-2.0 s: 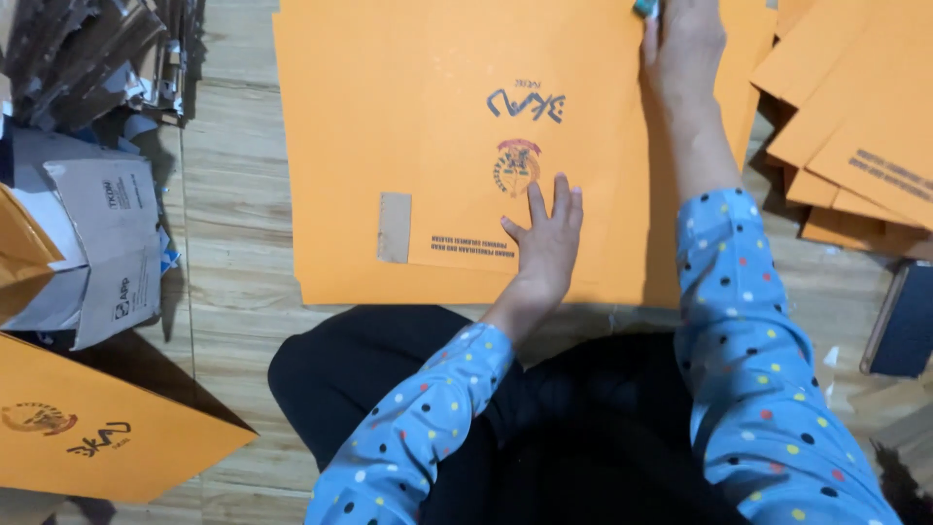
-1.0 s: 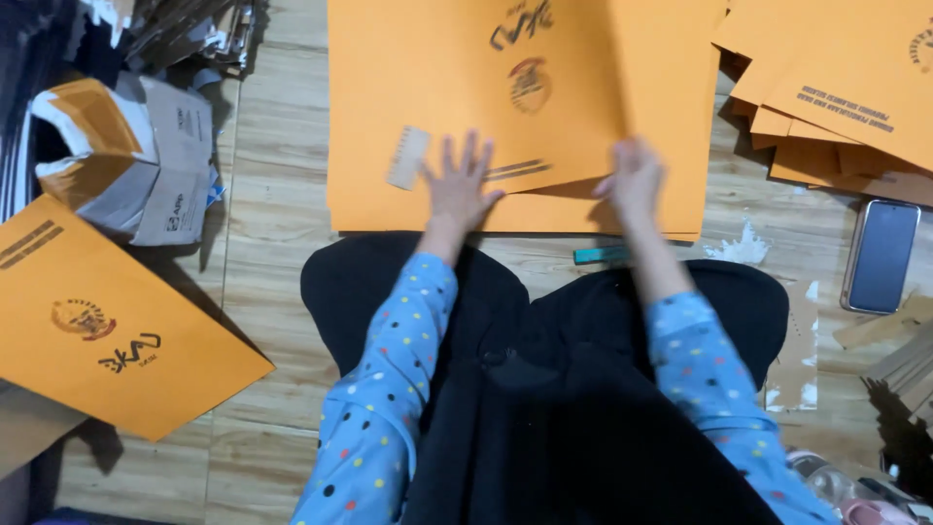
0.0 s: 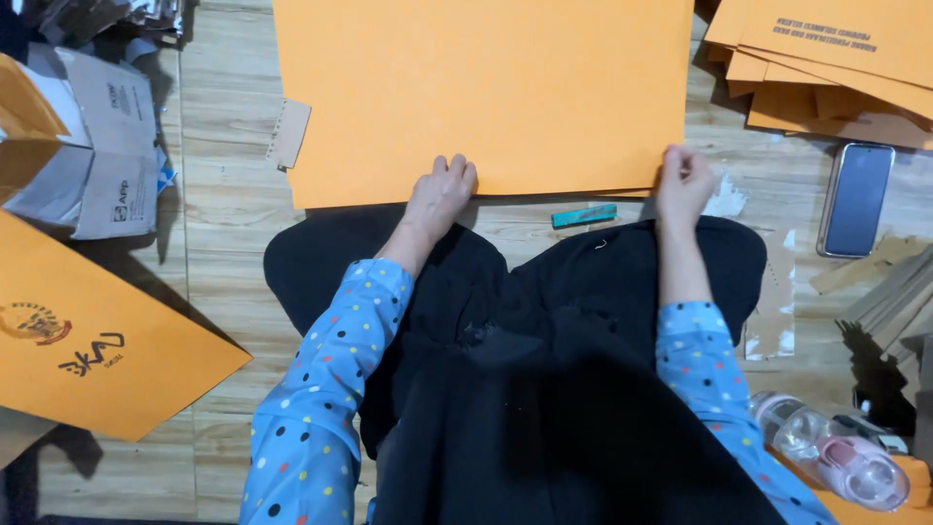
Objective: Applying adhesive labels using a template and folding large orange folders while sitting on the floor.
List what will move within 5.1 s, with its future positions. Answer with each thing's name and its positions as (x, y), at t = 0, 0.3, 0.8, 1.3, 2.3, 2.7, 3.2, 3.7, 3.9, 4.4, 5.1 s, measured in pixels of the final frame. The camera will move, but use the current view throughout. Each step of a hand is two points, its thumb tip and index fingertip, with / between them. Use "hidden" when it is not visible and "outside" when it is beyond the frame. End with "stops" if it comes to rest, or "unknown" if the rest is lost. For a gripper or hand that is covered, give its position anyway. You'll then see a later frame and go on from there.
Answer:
stack of large orange sheets: (484, 90) (482, 95) (485, 95) (485, 86) (494, 64) (502, 61) (540, 16) (470, 68) (470, 68) (462, 82) (462, 33)
left hand: (461, 195)/(461, 175) (453, 185)/(459, 180) (453, 181)/(459, 179) (464, 183)/(448, 144) (314, 90)/(286, 93) (308, 88)/(286, 77) (272, 66)/(261, 58) (290, 87)/(279, 94) (289, 77)/(276, 77) (265, 98)/(259, 97) (252, 6)/outside
right hand: (677, 149)/(674, 148) (686, 152)/(680, 149) (740, 146)/(702, 145) (703, 110)/(681, 124) (658, 80)/(691, 76) (670, 72)/(686, 55) (807, 43)/(880, 6) (641, 88)/(671, 69) (650, 114)/(674, 119) (652, 155)/(659, 172) outside

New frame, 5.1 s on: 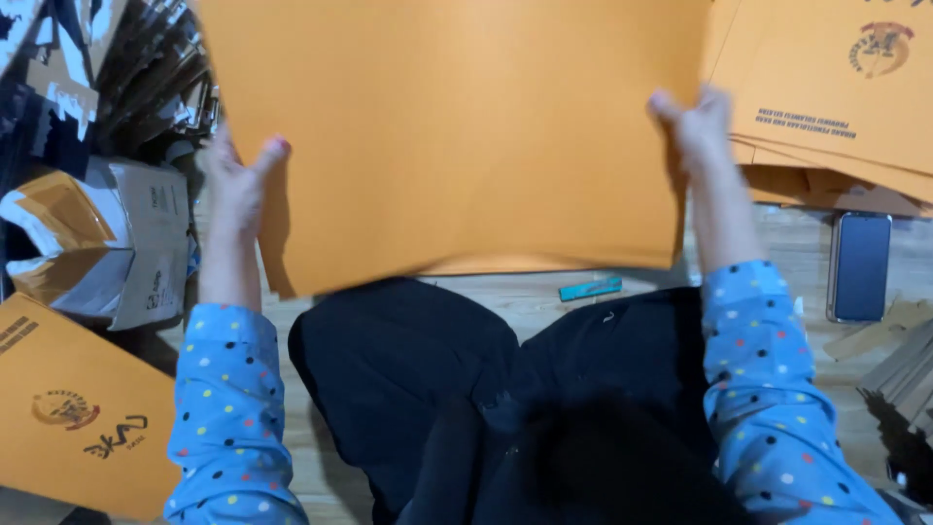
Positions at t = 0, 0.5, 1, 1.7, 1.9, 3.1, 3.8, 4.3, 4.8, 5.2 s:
stack of large orange sheets: (466, 124) (515, 98) (518, 87) (498, 152) (499, 151) (496, 174) (499, 178) (509, 177) (503, 156) (563, 101)
left hand: (280, 135)/(258, 107) (254, 158)/(186, 133) (301, 165)/(242, 147) (335, 176)/(321, 170) (345, 189)/(314, 174) (477, 269)/(496, 253) (487, 272)/(495, 256) (478, 262)/(515, 246) (456, 237)/(442, 197) (325, 140)/(302, 122)
right hand: (655, 91)/(672, 69) (787, 112)/(838, 80) (733, 121)/(799, 87) (676, 151)/(698, 136) (665, 157)/(686, 138) (676, 218)/(690, 209) (676, 228)/(696, 217) (748, 200)/(706, 226) (660, 136)/(663, 112) (827, 124)/(825, 108)

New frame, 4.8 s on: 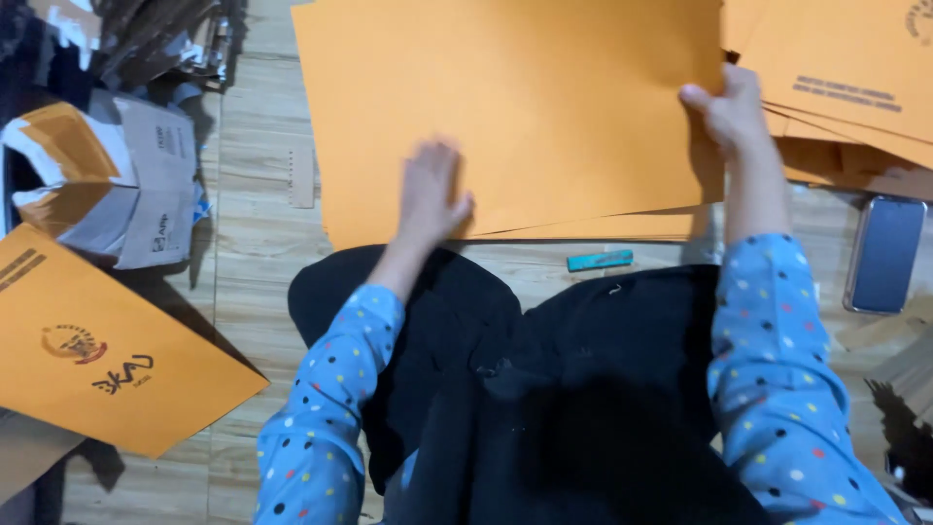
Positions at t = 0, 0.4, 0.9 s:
stack of large orange sheets: (518, 109) (584, 39) (574, 57)
left hand: (463, 191)/(451, 148) (331, 72)/(307, 50) (361, 104)/(336, 73)
right hand: (686, 94)/(691, 68) (870, 79)/(870, 61) (799, 119)/(838, 88)

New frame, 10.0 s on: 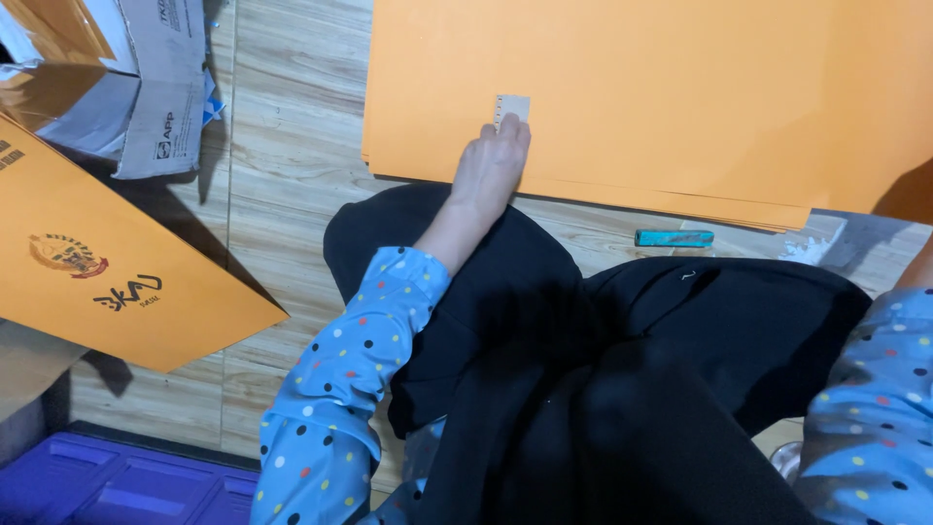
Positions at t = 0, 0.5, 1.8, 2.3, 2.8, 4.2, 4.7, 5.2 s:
small cardboard template strip: (512, 120) (508, 121) (510, 132) (507, 139) (508, 143) hidden hidden (485, 136)
orange printed folder: hidden (642, 81) (631, 90) (640, 95) (638, 95) (638, 97) (641, 86) (645, 55)
left hand: (507, 139)/(512, 139) (496, 147)/(512, 126) (520, 153)/(520, 108) (513, 173)/(518, 98) (509, 179)/(519, 100) (485, 135)/(519, 113) (494, 129)/(519, 113) (561, 130)/(563, 95)

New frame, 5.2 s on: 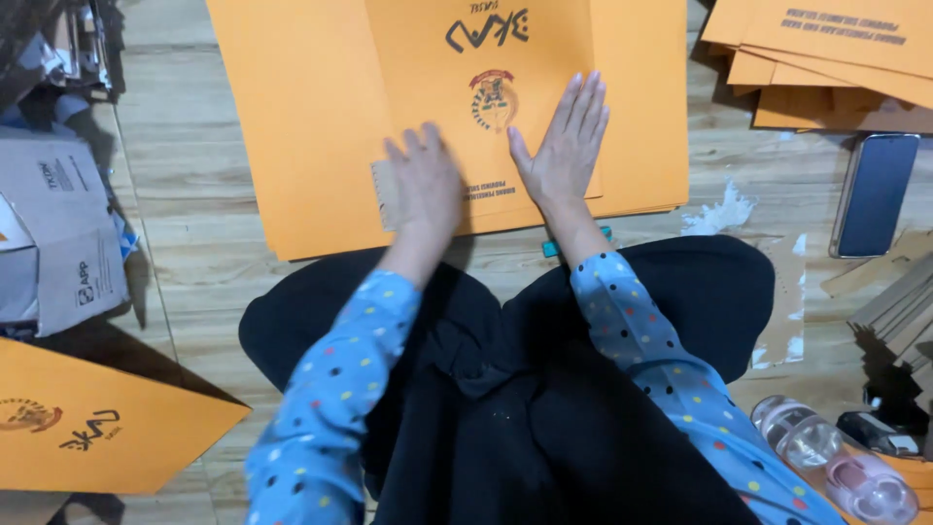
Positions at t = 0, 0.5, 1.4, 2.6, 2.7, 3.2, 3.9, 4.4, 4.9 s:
teal utility knife: (557, 246) (557, 246) (557, 246) (513, 160) (519, 79) outside (530, 284) stops
small cardboard template strip: (386, 194) (303, 156) (303, 156) (303, 156) (303, 156) (303, 156) (303, 156) (229, 208) (217, 220)
orange printed folder: (488, 95) (486, 81) (491, 88) (432, 80) (431, 79) (436, 73) (425, 95) (554, 34) (908, 43)
left hand: (445, 174)/(438, 143) (487, 166)/(502, 115) (504, 140)/(506, 126) (474, 206)/(485, 118) (471, 197)/(486, 118) (479, 204)/(487, 115) (453, 184)/(416, 118) (333, 182)/(279, 149) (462, 248)/(469, 202)
right hand: (511, 125)/(578, 78) (526, 134)/(574, 78) (543, 217)/(590, 162) (523, 160)/(517, 152) (533, 84)/(527, 79) outside (507, 190)/(522, 182) (716, 78)/(712, 60) (920, 133)/outside

